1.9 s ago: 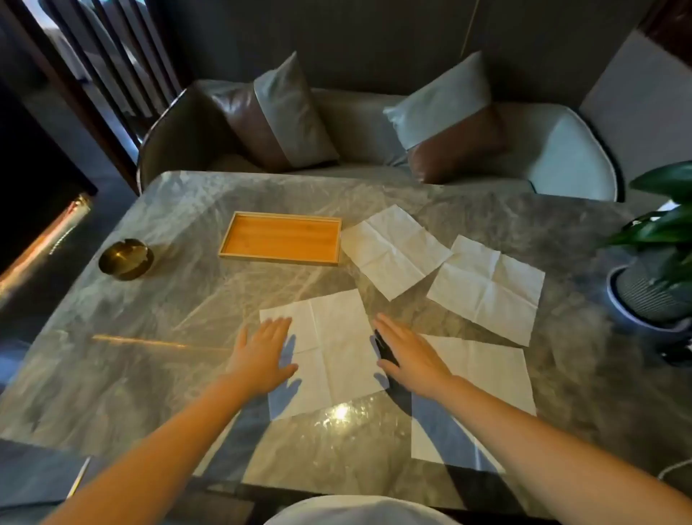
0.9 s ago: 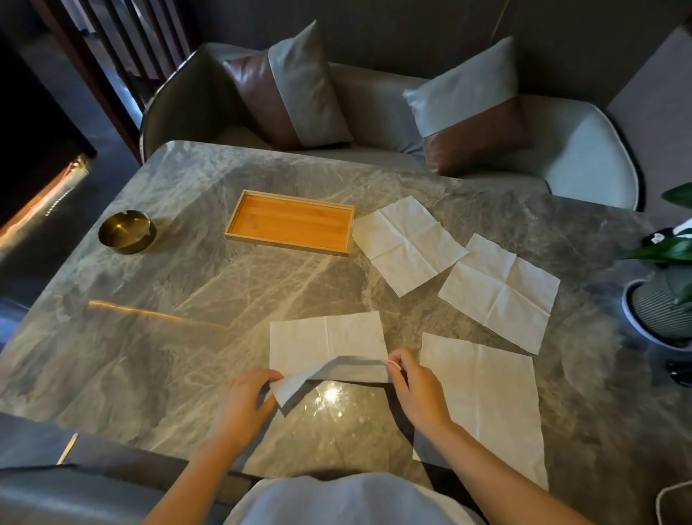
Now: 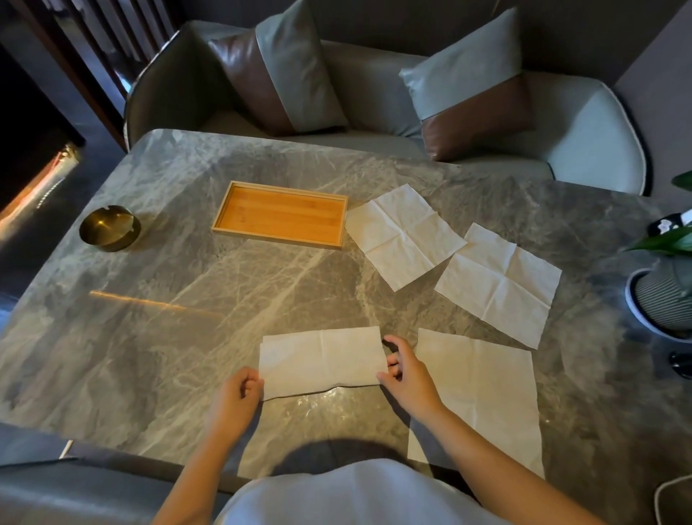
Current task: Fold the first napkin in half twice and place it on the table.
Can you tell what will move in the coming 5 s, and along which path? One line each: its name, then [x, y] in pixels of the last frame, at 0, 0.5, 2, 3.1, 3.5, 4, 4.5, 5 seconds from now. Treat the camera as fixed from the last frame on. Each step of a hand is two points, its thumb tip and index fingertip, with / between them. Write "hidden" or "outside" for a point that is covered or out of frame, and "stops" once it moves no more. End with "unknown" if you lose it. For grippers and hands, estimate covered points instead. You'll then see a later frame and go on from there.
white paper napkin: [322, 362] [323, 362] [331, 363] [346, 355] [342, 366] [339, 373] stops
left hand: [256, 385]/[262, 395] [259, 385]/[263, 394] [302, 398]/[297, 383] [325, 381]/[336, 379] [318, 379]/[325, 363] [314, 383]/[312, 384] [317, 387]/[325, 375] [335, 395]/[339, 358]
right hand: [376, 373]/[383, 337] [376, 367]/[385, 334] [374, 391]/[378, 388] [354, 393]/[356, 381] [369, 387]/[374, 392] [365, 393]/[370, 384] [367, 395]/[376, 388] [347, 395]/[347, 352]

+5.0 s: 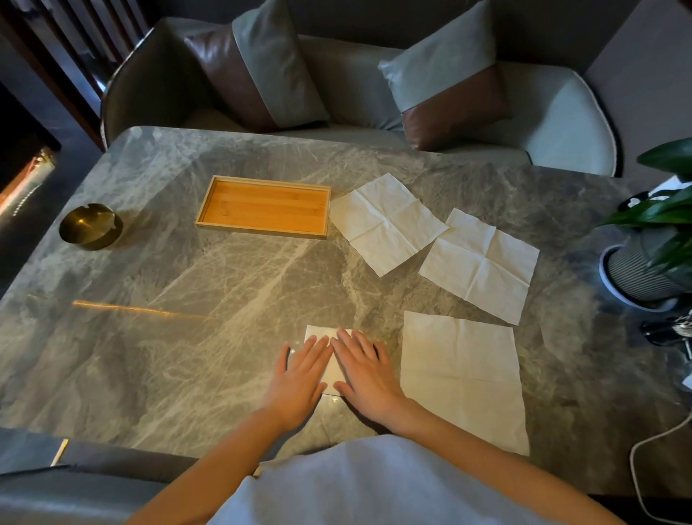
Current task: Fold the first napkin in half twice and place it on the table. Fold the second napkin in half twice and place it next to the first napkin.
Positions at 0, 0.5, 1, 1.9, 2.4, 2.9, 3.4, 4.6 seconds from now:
white paper napkin: [462, 379] [462, 379] [462, 379] [462, 379] [464, 379] [480, 362] [465, 373] [467, 387]
left hand: [325, 379]/[328, 342] [318, 385]/[311, 336] [333, 385]/[309, 333] [427, 421]/[421, 373] [436, 400]/[427, 379] [468, 421]/[447, 370] [425, 378]/[413, 372] [417, 410]/[404, 374]
right hand: [337, 378]/[335, 336] [353, 385]/[353, 337] [350, 377]/[357, 332] [479, 411]/[480, 369] [511, 414]/[509, 414] [529, 368]/[526, 367] [521, 395]/[520, 364] [526, 403]/[523, 374]

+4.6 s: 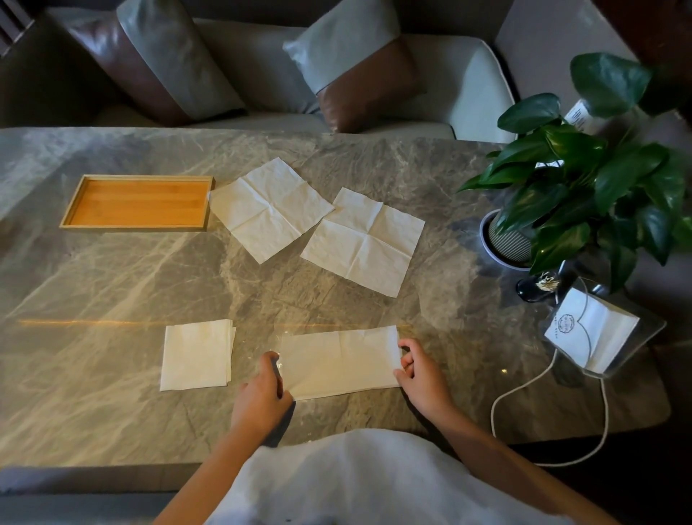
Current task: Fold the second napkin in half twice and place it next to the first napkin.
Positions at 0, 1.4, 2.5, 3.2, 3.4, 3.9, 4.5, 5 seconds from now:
white paper napkin: [339, 363] [351, 345] [352, 360] [349, 358] stops
left hand: [287, 391]/[276, 358] [319, 384]/[333, 348] [328, 375]/[321, 376] [324, 375]/[317, 352] [331, 377]/[334, 343] [338, 376]/[338, 333] [331, 383]/[327, 335] [334, 379]/[317, 350]
right hand: [397, 371]/[397, 344] [367, 399]/[360, 374] [375, 383]/[376, 374] [376, 372]/[382, 346] [354, 368]/[353, 331] [356, 378]/[354, 333] [364, 392]/[362, 330] [364, 392]/[362, 330]

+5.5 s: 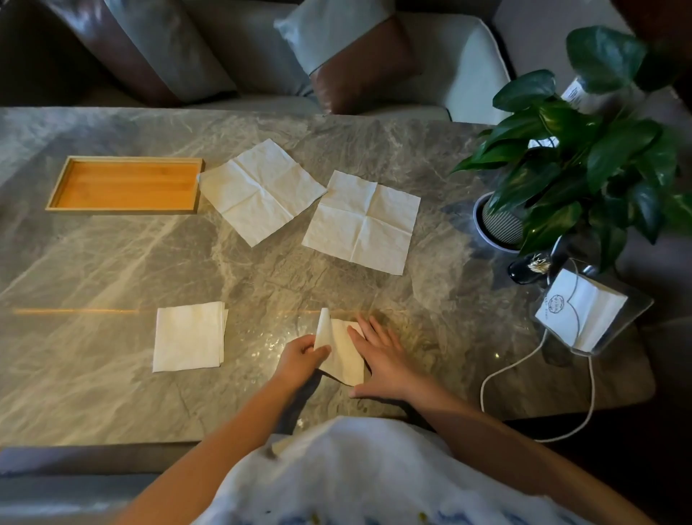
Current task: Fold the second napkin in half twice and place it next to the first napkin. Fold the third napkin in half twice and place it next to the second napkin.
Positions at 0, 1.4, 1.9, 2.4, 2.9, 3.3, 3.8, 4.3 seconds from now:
white paper napkin: [339, 347] [209, 337] [218, 343] [212, 345] [213, 346] [211, 343] [190, 341] [190, 341]
left hand: [324, 355]/[329, 353] [161, 351]/[160, 343] [167, 352]/[161, 334] [172, 354]/[162, 310] [169, 358]/[166, 315] [173, 348]/[158, 302] [249, 308]/[231, 266] [323, 275]/[313, 233]
right hand: [347, 388]/[350, 322] [218, 336]/[216, 319] [220, 344]/[223, 325] [204, 357]/[196, 317] [211, 359]/[209, 311] [206, 355]/[210, 307] [273, 323]/[282, 285] [354, 292]/[366, 259]

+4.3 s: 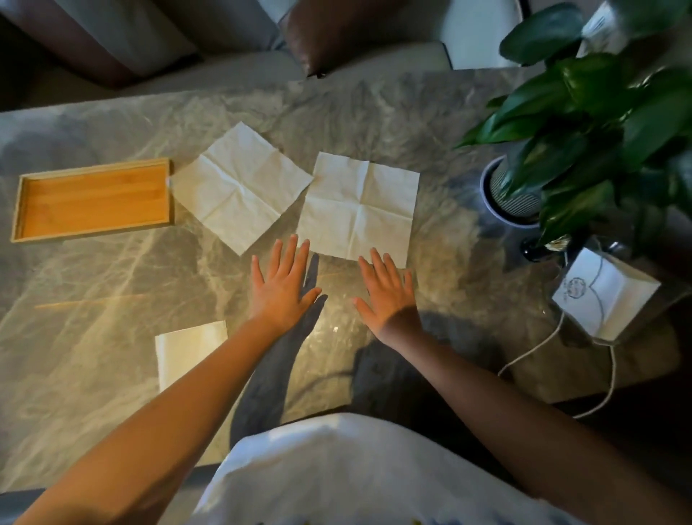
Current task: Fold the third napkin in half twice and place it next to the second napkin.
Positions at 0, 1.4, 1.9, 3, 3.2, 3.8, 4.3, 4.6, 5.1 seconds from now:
white paper napkin: [359, 208] [333, 303] [345, 317] [338, 321] [340, 323] [338, 325] [337, 323] [345, 287] [362, 310]
left hand: [320, 283]/[303, 238] [298, 361]/[297, 335] [297, 355]/[304, 346] [282, 345]/[278, 333] [280, 347]/[277, 334] [306, 326]/[296, 293] [306, 358]/[289, 313] [315, 359]/[315, 318] [309, 361]/[324, 340]
right hand: [355, 295]/[365, 256] [374, 330]/[372, 326] [394, 311]/[393, 309] [394, 322]/[396, 302] [400, 324]/[400, 304] [371, 323]/[368, 295] [370, 340]/[369, 303] [357, 341]/[363, 308] [365, 351]/[365, 348]

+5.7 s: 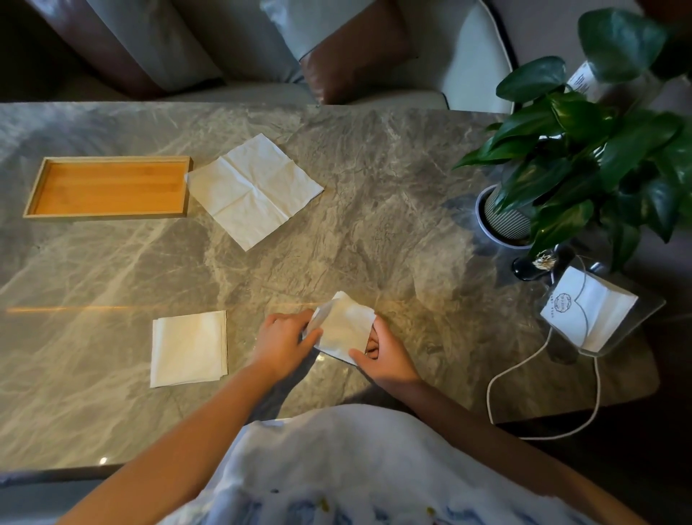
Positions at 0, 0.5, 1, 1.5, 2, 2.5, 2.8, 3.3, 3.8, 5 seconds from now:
white paper napkin: [343, 327] [346, 337] [349, 340] [348, 340] [351, 342] [356, 343] [355, 345] [352, 345] [354, 346] [235, 342]
left hand: [317, 328]/[317, 329] [317, 357]/[315, 356] [319, 355]/[319, 357] [316, 353]/[314, 343] [319, 354]/[317, 352] [331, 358]/[338, 334] [341, 362]/[348, 330] [336, 366]/[348, 334] [333, 356]/[328, 322] [208, 360]/[219, 353]
right hand: [349, 352]/[356, 321] [366, 354]/[371, 332] [369, 355]/[375, 329] [371, 353]/[380, 320] [374, 352]/[378, 322] [373, 356]/[381, 328] [373, 353]/[378, 328] [351, 364]/[352, 319] [369, 374]/[377, 324] [262, 352]/[261, 351]

